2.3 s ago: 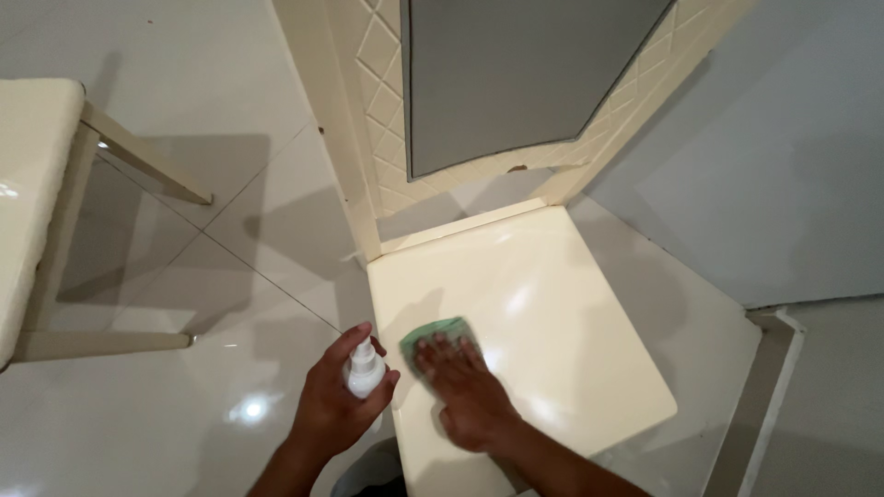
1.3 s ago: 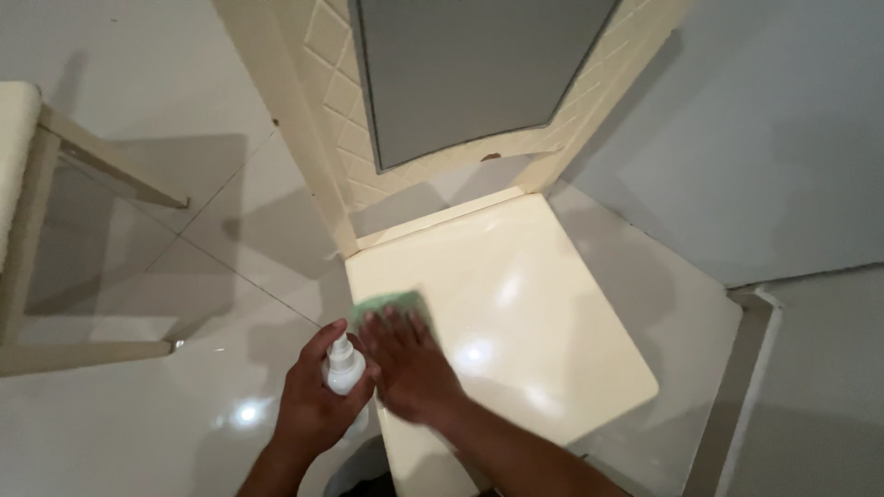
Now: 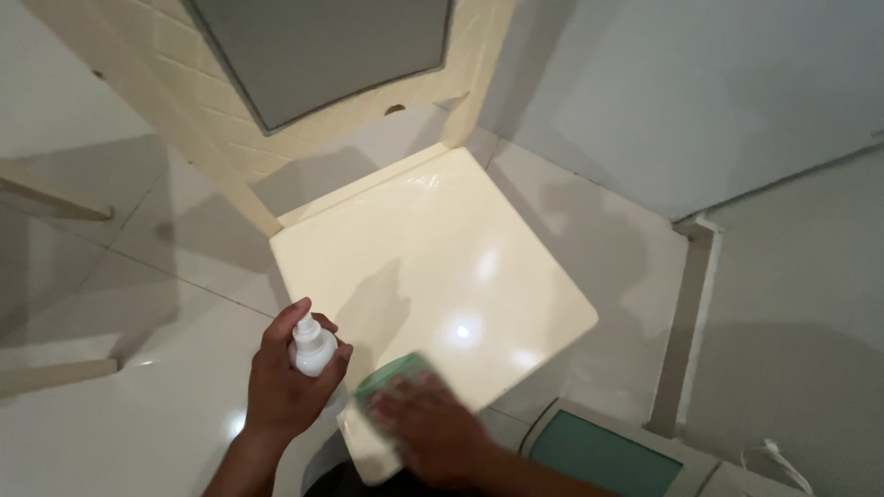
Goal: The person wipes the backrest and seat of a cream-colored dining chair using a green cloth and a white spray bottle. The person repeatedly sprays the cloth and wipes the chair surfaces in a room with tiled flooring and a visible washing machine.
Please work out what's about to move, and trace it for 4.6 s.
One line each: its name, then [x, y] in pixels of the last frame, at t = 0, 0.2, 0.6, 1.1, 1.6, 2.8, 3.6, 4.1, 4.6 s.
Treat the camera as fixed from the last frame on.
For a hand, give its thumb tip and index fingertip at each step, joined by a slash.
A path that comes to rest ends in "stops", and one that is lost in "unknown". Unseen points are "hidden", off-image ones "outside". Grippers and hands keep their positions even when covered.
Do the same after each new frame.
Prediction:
white spray bottle: [314, 352] [339, 359] [376, 361] [430, 350] [472, 326] [470, 345] [474, 338] stops
green cloth: [399, 392] [500, 336] [531, 348] [545, 343] [541, 340] [598, 302] [543, 307] [555, 312] [578, 326]
left hand: [346, 353]/[305, 304] [370, 360]/[335, 308] [404, 366]/[374, 311] [456, 356]/[436, 302] [495, 327]/[480, 278] [492, 353]/[490, 295] [494, 340]/[496, 297] [497, 339]/[502, 291] [492, 342]/[516, 317]
right hand: [401, 452]/[377, 405] [457, 360]/[472, 304] [492, 384]/[505, 330] [500, 375]/[514, 322] [497, 373]/[509, 321] [667, 281]/[589, 239] [606, 277]/[523, 251] [620, 284]/[538, 252] [558, 311]/[571, 269]

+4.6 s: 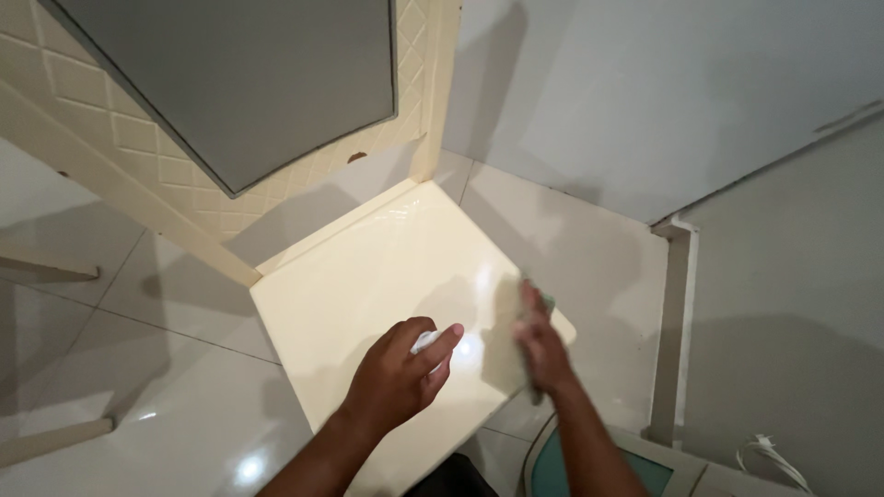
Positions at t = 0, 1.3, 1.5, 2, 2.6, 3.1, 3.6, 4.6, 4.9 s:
white spray bottle: [423, 348] [423, 356] [428, 356] [403, 346] [370, 326] [341, 326] [332, 331] [279, 372] [262, 365]
green cloth: [536, 331] [520, 302] [479, 321] [466, 265] [482, 266] [463, 283] [413, 290] [378, 221] [379, 239]
left hand: [444, 355]/[458, 328] [439, 372]/[455, 343] [442, 374]/[462, 341] [417, 367]/[435, 334] [399, 330]/[381, 278] [368, 318]/[337, 264] [362, 325]/[332, 270] [319, 376]/[347, 395] [311, 379]/[330, 383]
right hand: [514, 318]/[526, 276] [480, 311]/[501, 277] [451, 353]/[452, 307] [430, 282]/[445, 247] [455, 255]/[478, 223] [437, 309]/[435, 269] [394, 331]/[390, 285] [337, 244]/[344, 207] [352, 272]/[348, 229]

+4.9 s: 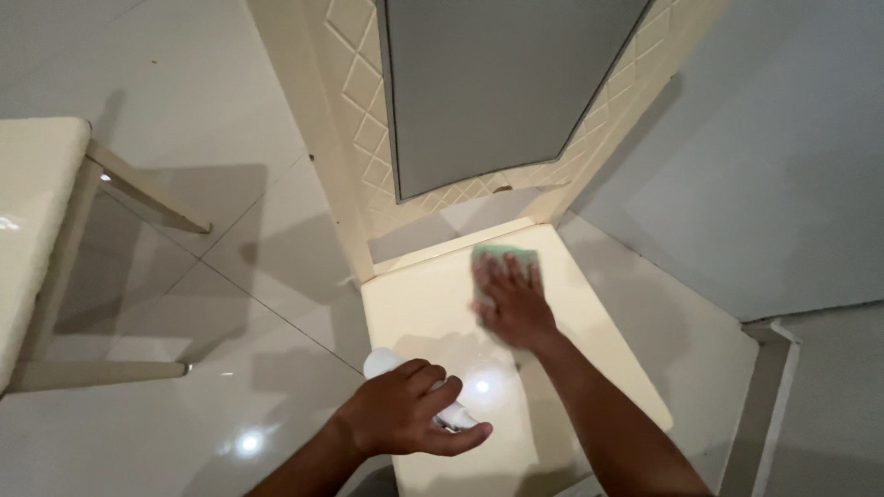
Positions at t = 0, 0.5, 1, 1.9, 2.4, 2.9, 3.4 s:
white spray bottle: [414, 388] [408, 386] [372, 365] [365, 390] [373, 404] [405, 409] [439, 418]
green cloth: [506, 280] [462, 313] [430, 323] [427, 315] [477, 355] [542, 408] [523, 442]
left hand: [452, 414]/[489, 430] [431, 391]/[425, 368] [393, 350]/[357, 297] [381, 365]/[344, 309] [387, 378]/[349, 320] [419, 383]/[386, 323] [458, 390]/[427, 326]
right hand: [472, 305]/[476, 262] [445, 358]/[436, 318] [409, 369]/[401, 327] [390, 356]/[395, 307] [437, 398]/[439, 352] [513, 452]/[507, 405] [511, 493]/[490, 456]

